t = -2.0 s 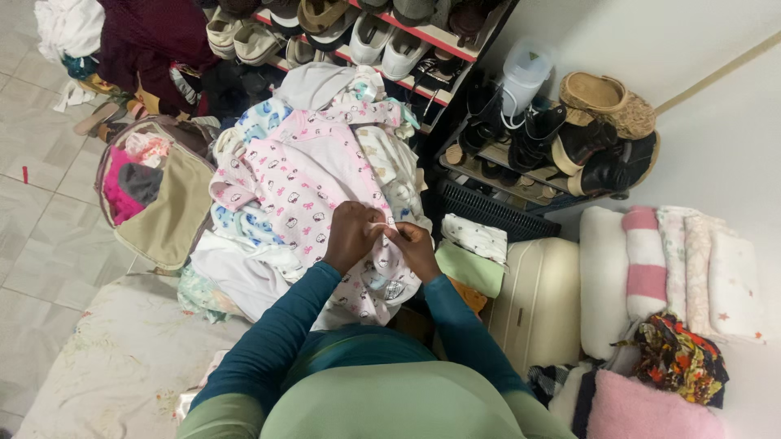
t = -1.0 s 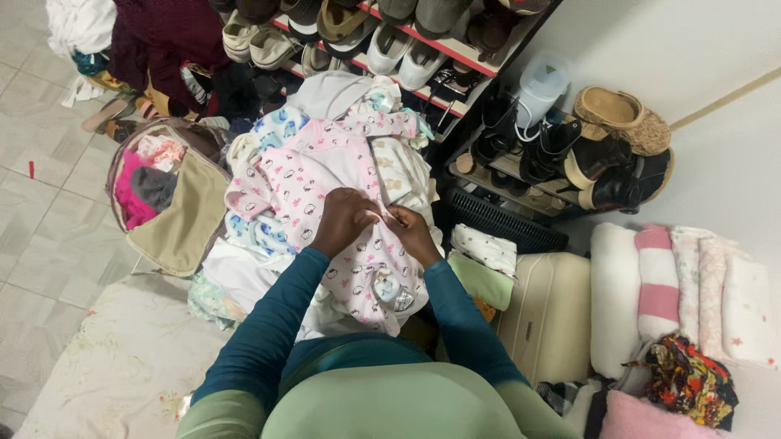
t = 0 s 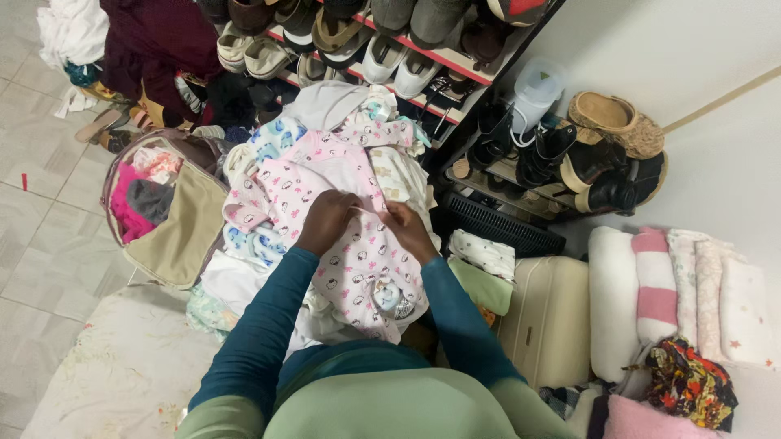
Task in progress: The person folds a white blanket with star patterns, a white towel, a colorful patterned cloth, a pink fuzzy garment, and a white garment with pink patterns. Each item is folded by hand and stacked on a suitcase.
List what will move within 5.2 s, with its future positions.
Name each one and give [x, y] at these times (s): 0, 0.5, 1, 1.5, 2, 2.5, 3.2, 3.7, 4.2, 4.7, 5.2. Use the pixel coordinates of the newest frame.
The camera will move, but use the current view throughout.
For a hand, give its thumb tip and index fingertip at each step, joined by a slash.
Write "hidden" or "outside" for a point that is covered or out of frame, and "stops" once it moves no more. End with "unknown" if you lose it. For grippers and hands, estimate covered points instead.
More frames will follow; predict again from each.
pale pink patterned baby garment: [350, 229] [345, 226] [348, 227] [346, 223] [346, 219] [347, 220] [337, 216] [334, 213] [334, 213] [330, 215] [326, 216]
left hand: [356, 210]/[356, 205] [362, 204]/[361, 198] [360, 193]/[362, 189] [341, 188]/[342, 182] [343, 170]/[341, 166] [345, 168]/[343, 161] [323, 158]/[322, 152] [323, 153]/[320, 148] [329, 152]/[318, 146] [306, 162]/[305, 156] [305, 160]/[303, 154]
right hand: [381, 216]/[382, 209] [371, 206]/[368, 199] [364, 201]/[365, 197] [366, 192]/[368, 195] [360, 173]/[362, 170] [354, 171]/[361, 175] [342, 153]/[347, 163] [340, 158]/[347, 167] [331, 158]/[340, 160] [330, 163]/[331, 162] [326, 164]/[328, 150]

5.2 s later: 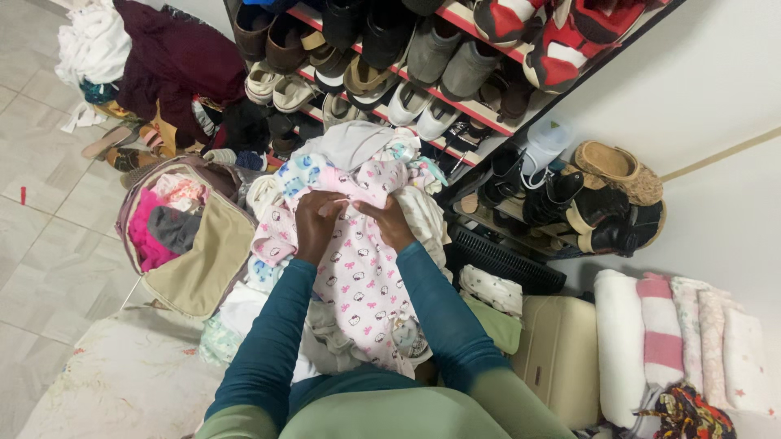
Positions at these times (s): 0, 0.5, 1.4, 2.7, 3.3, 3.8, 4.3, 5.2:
pale pink patterned baby garment: [356, 259] [355, 259] [356, 261] [354, 261] [354, 261] [355, 262] [365, 253] [510, 352]
left hand: [342, 203]/[341, 197] [345, 200]/[328, 183] [350, 201]/[336, 201] [339, 215]/[335, 211] [341, 215]/[335, 210] [336, 214]/[336, 207] [330, 186]/[317, 165] [503, 321]/[496, 300]
right hand: [359, 206]/[359, 191] [354, 203]/[357, 190] [352, 209]/[358, 193] [358, 207]/[364, 204] [363, 207]/[365, 204] [359, 208]/[363, 205] [399, 187]/[416, 195] [569, 322]/[578, 281]

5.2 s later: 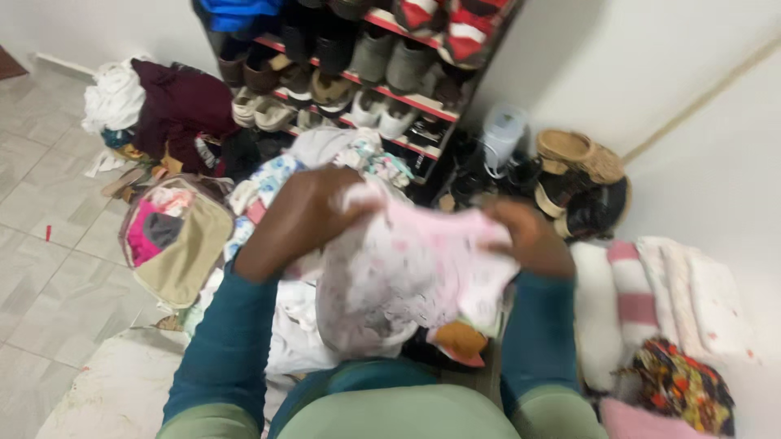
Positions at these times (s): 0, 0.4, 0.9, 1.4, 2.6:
pale pink patterned baby garment: [409, 262] [512, 294] [550, 287] [555, 295] [525, 278]
left hand: [374, 213]/[368, 197] [525, 267]/[539, 248] [569, 289]/[561, 233] [526, 259]/[520, 250] [522, 246]/[534, 223]
right hand: [478, 245]/[482, 207] [541, 262]/[524, 230] [558, 254]/[572, 229] [570, 267]/[580, 246] [572, 272]/[558, 214]

